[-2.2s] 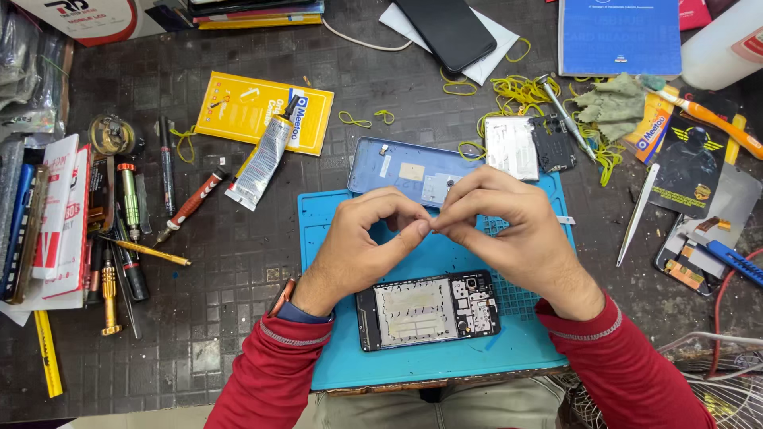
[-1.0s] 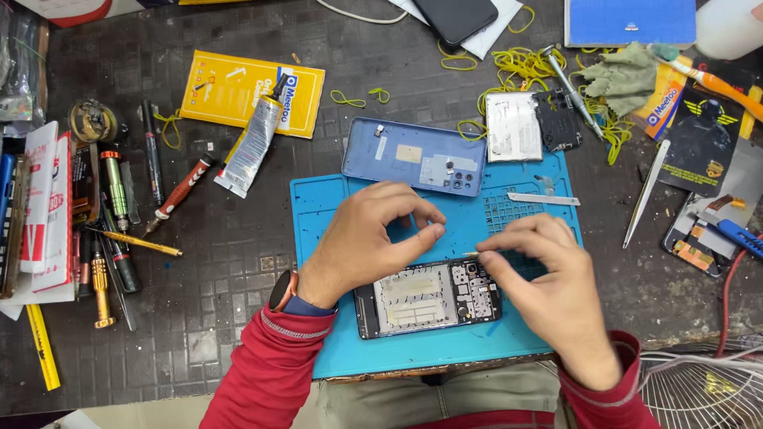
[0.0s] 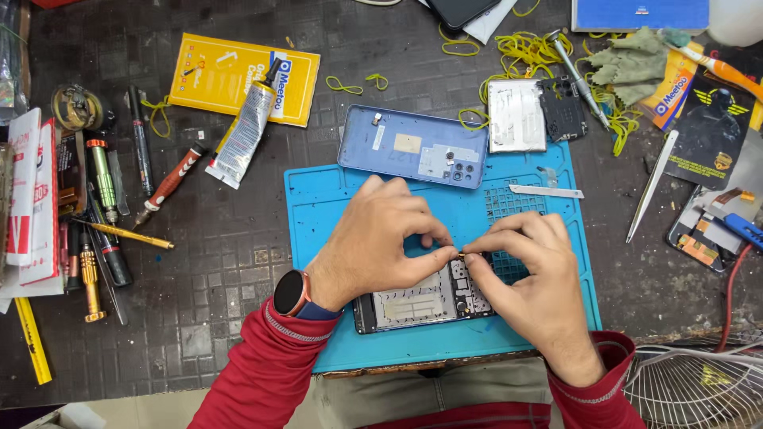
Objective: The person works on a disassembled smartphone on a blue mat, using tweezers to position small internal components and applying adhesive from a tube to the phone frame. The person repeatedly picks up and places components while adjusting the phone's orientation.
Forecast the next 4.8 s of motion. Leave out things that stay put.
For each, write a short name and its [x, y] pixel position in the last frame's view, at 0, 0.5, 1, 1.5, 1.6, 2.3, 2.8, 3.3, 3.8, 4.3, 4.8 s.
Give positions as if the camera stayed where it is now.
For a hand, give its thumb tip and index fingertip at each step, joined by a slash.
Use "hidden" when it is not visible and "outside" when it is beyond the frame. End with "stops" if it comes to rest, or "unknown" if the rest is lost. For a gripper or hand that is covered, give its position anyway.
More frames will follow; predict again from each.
silver tweezers: [652, 185] [652, 185] [652, 185] [648, 192] [683, 196] [542, 247] [536, 247] stops
right hand: [472, 260]/[473, 247] [473, 259]/[474, 248] [570, 219]/[588, 206] [657, 223]/[681, 197] [677, 239]/[689, 213] [495, 256]/[503, 242] [489, 255]/[495, 242] [486, 253]/[494, 242] stops

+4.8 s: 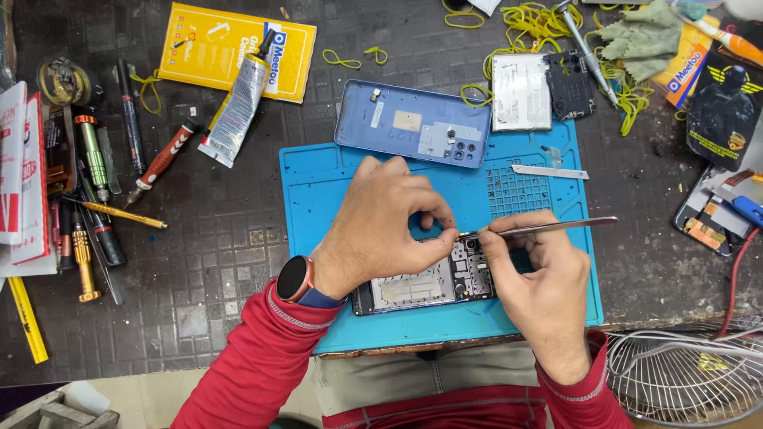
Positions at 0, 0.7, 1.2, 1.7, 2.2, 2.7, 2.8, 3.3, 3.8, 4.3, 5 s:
silver tweezers: [540, 228] [538, 228] [544, 227] [541, 228] [539, 230] [536, 229] [537, 228] [543, 229] [556, 231] stops
left hand: [448, 236]/[442, 231] [450, 237]/[446, 231] [447, 237]/[446, 232] [448, 238]/[446, 231] [448, 237]/[446, 230] [448, 237]/[445, 231] [447, 237]/[445, 229] [444, 264]/[448, 253] [456, 254]/[449, 244] [458, 259]/[446, 255] [450, 256]/[441, 250]

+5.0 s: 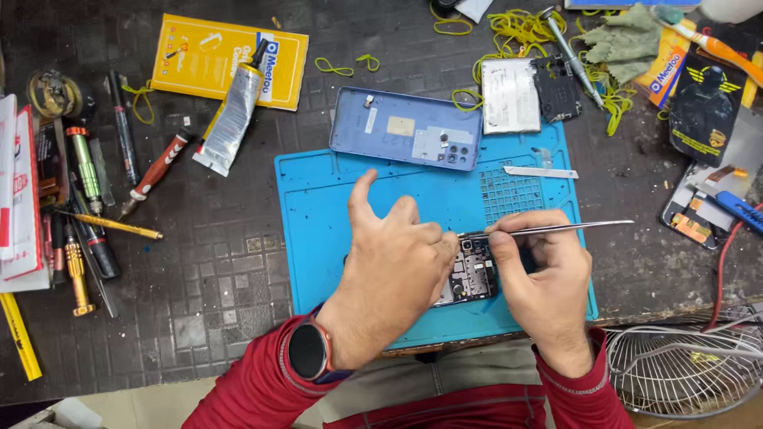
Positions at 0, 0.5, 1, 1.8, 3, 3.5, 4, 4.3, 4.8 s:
silver tweezers: [552, 229] [547, 227] [539, 229] [533, 228] [591, 211] [551, 169] stops
yellow T-7000 glue tube: [231, 113] [231, 113] [231, 113] [231, 113] [231, 113] [231, 113] [230, 99] [197, 64] [459, 256]
black glue tube cap: [261, 50] [261, 50] [261, 50] [261, 50] [261, 50] [261, 50] [253, 45] outside [377, 236]
left hand: [448, 256]/[440, 251] [453, 251]/[448, 248] [445, 241]/[440, 231] [444, 238]/[437, 237] [438, 247]/[426, 233] [272, 112]/[237, 85] [244, 110]/[218, 93] [230, 84]/[202, 61] [470, 279]/[457, 245]
right hand: [496, 234]/[508, 223] [492, 236]/[502, 224] [484, 237]/[494, 226] [478, 236]/[489, 227] [549, 221]/[535, 223] [566, 218]/[616, 183] [548, 219]/[579, 193] [545, 222]/[576, 195] [487, 265]/[497, 242]

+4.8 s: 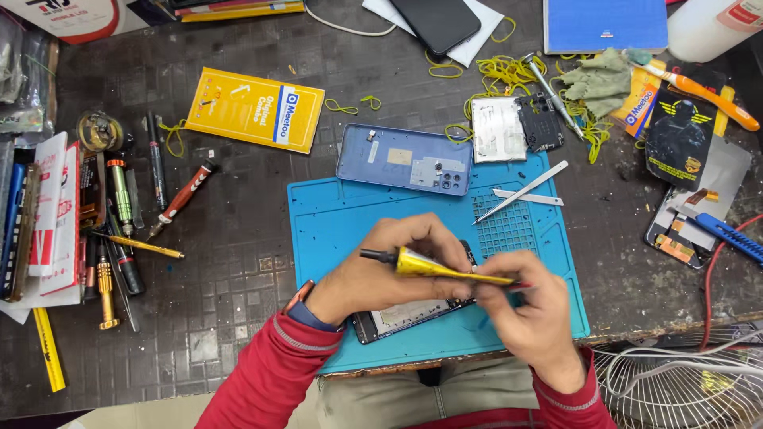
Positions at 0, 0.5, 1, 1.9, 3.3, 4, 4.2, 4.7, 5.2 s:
yellow T-7000 glue tube: [447, 272] [542, 265] [578, 246] [580, 245] [601, 265] [596, 262] [544, 297] [509, 277] [585, 219]
black glue tube cap: [374, 255] [445, 250] [364, 177] [279, 174] stops
left hand: [457, 294]/[445, 263] [448, 261]/[458, 240] [374, 183]/[371, 165] [414, 307]/[378, 258] [412, 310]/[407, 292] [412, 317]/[406, 297] [411, 316]/[405, 296] [400, 322]/[407, 292] [383, 285]/[409, 278]
right hand: [476, 283]/[486, 263] [550, 280]/[529, 249] [597, 243]/[565, 265] [605, 248]/[560, 247] [570, 292]/[561, 256] [547, 268]/[574, 270] [506, 307]/[539, 302] [484, 297]/[508, 277] [551, 259]/[565, 232]

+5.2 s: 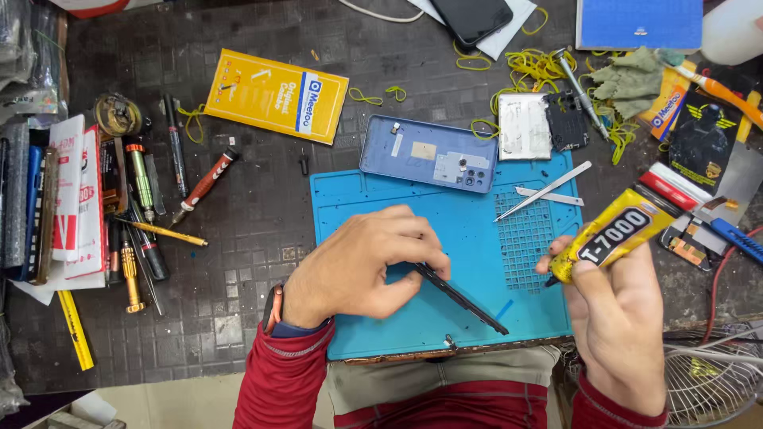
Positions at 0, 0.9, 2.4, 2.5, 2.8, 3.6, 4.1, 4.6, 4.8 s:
yellow T-7000 glue tube: [620, 226] [580, 312] [575, 332] [580, 338] [575, 333] [577, 343] [573, 339] [572, 344] [570, 348]
right hand: [577, 261]/[592, 233] [537, 308]/[551, 297] [525, 313]/[543, 307] [529, 319]/[548, 312] [520, 310]/[543, 306] [528, 316]/[550, 314] [521, 314]/[545, 309] stops

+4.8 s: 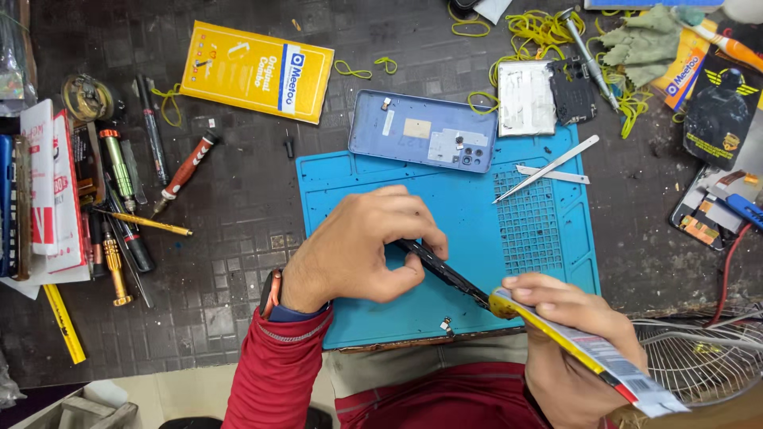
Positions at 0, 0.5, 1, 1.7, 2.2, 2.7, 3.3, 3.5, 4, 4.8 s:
opened black smartphone frame: [446, 272] [447, 271] [442, 281] [440, 279] [446, 255] [441, 239] [435, 233] [434, 233] [435, 236] [436, 240]
yellow T-7000 glue tube: [575, 343] [577, 344] [626, 365] [588, 349] [613, 231] [587, 203] [580, 201] stops
left hand: [411, 261]/[436, 254] [410, 260]/[435, 253] [407, 269]/[425, 263] [406, 269]/[423, 262] [410, 244]/[429, 231] [404, 230]/[416, 213] [404, 226]/[413, 203] [418, 224]/[410, 204] [426, 233]/[410, 210] [461, 249]/[469, 221]
right hand: [522, 303]/[549, 302] [525, 303]/[552, 302] [570, 338]/[598, 339] [529, 321]/[558, 316] [586, 247]/[613, 221] [576, 220]/[602, 190] [489, 304]/[502, 290] [515, 255]/[523, 247] [491, 226]/[485, 209] [496, 229]/[492, 218]

